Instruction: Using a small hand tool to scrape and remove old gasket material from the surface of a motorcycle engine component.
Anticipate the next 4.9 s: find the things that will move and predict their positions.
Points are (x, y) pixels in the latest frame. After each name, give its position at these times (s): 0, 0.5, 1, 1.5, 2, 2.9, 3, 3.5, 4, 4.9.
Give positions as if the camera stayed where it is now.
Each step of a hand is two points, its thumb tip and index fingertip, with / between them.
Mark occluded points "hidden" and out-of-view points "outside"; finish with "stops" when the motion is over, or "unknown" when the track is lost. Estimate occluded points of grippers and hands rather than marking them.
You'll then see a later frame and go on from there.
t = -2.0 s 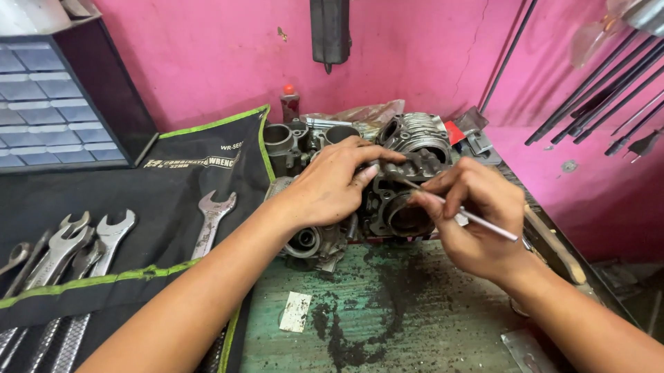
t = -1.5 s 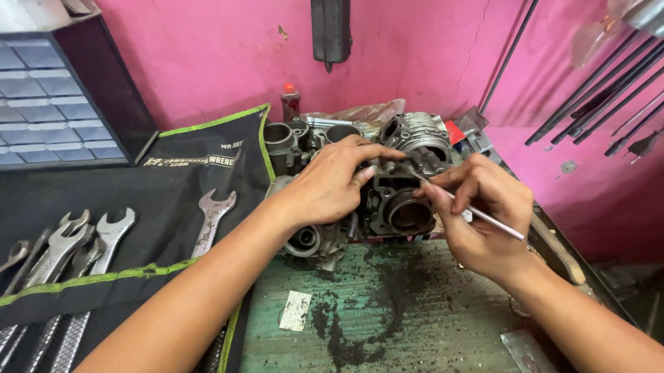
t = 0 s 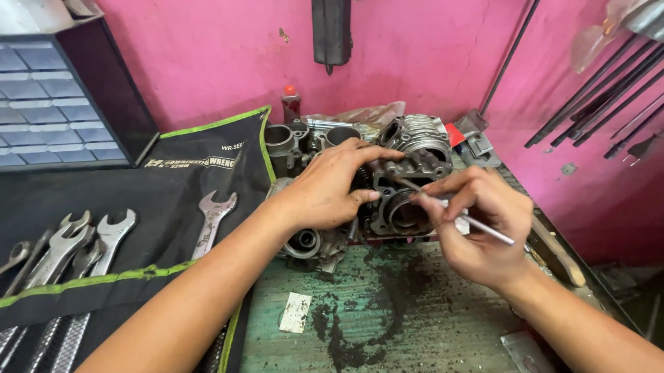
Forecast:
thin metal scraper: (452, 210) (438, 212) (453, 202) (453, 205) (439, 218) (445, 213) (447, 207) (454, 196) (445, 209) (461, 193)
left hand: (378, 200)/(403, 155) (381, 203)/(402, 154) (381, 207)/(401, 152) (380, 207)/(401, 152) (382, 208)/(402, 153) (382, 210)/(403, 154) (383, 212)/(402, 153) (383, 213)/(402, 154) (382, 213)/(402, 154) (385, 203)/(404, 155)
right hand: (421, 197)/(447, 222) (408, 204)/(430, 224) (422, 187)/(446, 209) (423, 191)/(445, 214) (448, 213)/(434, 229) (425, 206)/(433, 222) (422, 194)/(433, 212) (432, 188)/(443, 202) (415, 207)/(430, 216) (430, 180)/(445, 196)

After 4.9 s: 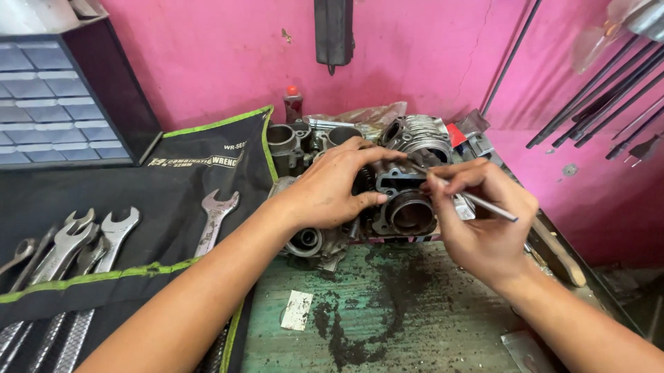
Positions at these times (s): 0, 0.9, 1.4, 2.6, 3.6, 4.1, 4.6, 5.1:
thin metal scraper: (462, 192) (455, 159) (432, 176) (451, 160) (462, 169) (472, 171) (468, 175) (479, 163)
left hand: (387, 203)/(405, 154) (390, 229)/(404, 134) (388, 228)/(402, 135) (389, 227)/(403, 131) (390, 229)/(402, 131) (389, 228)/(401, 131) (393, 225)/(402, 135) (392, 200)/(402, 149)
right hand: (432, 179)/(446, 194) (467, 172)/(438, 167) (440, 171)/(418, 187) (426, 166)/(431, 171) (436, 176)/(435, 190) (444, 189)/(444, 193) (440, 186)/(446, 189) (439, 167)/(457, 178)

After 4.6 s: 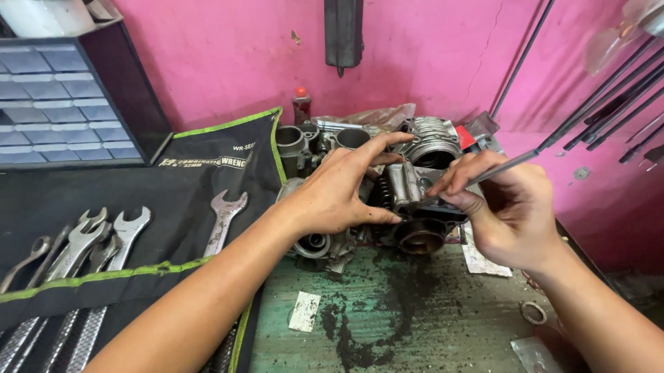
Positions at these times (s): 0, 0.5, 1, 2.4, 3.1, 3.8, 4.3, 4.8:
thin metal scraper: (478, 179) (489, 168) (490, 172) (468, 175) (477, 170) (456, 181) (456, 180) (447, 191)
left hand: (401, 228)/(411, 138) (399, 203)/(411, 152) (393, 232)/(408, 159) (385, 218)/(405, 143) (386, 209)/(410, 153) (385, 210)/(410, 154) (382, 208)/(408, 152) (380, 202)/(408, 150)
right hand: (450, 190)/(455, 193) (448, 171)/(466, 182) (453, 165)/(461, 181) (425, 174)/(436, 184) (432, 173)/(446, 181) (418, 181)/(432, 191) (432, 174)/(440, 190) (422, 179)/(436, 209)

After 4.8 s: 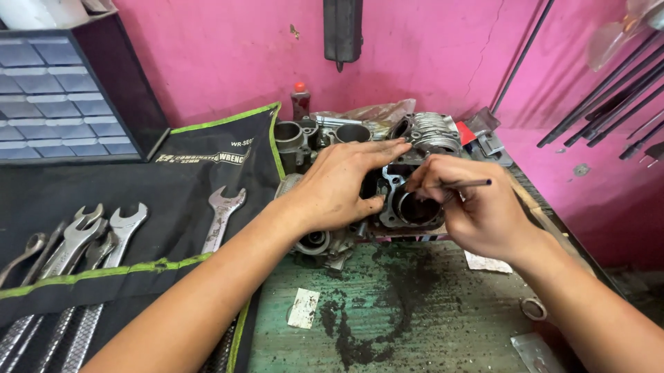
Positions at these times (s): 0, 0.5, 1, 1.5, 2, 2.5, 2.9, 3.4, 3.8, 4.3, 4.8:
thin metal scraper: (448, 185) (453, 169) (444, 177) (477, 165) (483, 154) (513, 161) (499, 150) (489, 172) (505, 173) (506, 166) (513, 157)
right hand: (423, 174)/(436, 204) (421, 172)/(437, 190) (414, 179)/(429, 195) (430, 169)/(460, 187) (440, 163)/(471, 174) (464, 153)/(494, 178) (444, 156)/(476, 165) (437, 169)/(467, 190) (449, 166)/(482, 191) (450, 164)/(485, 185) (451, 159)/(488, 173)

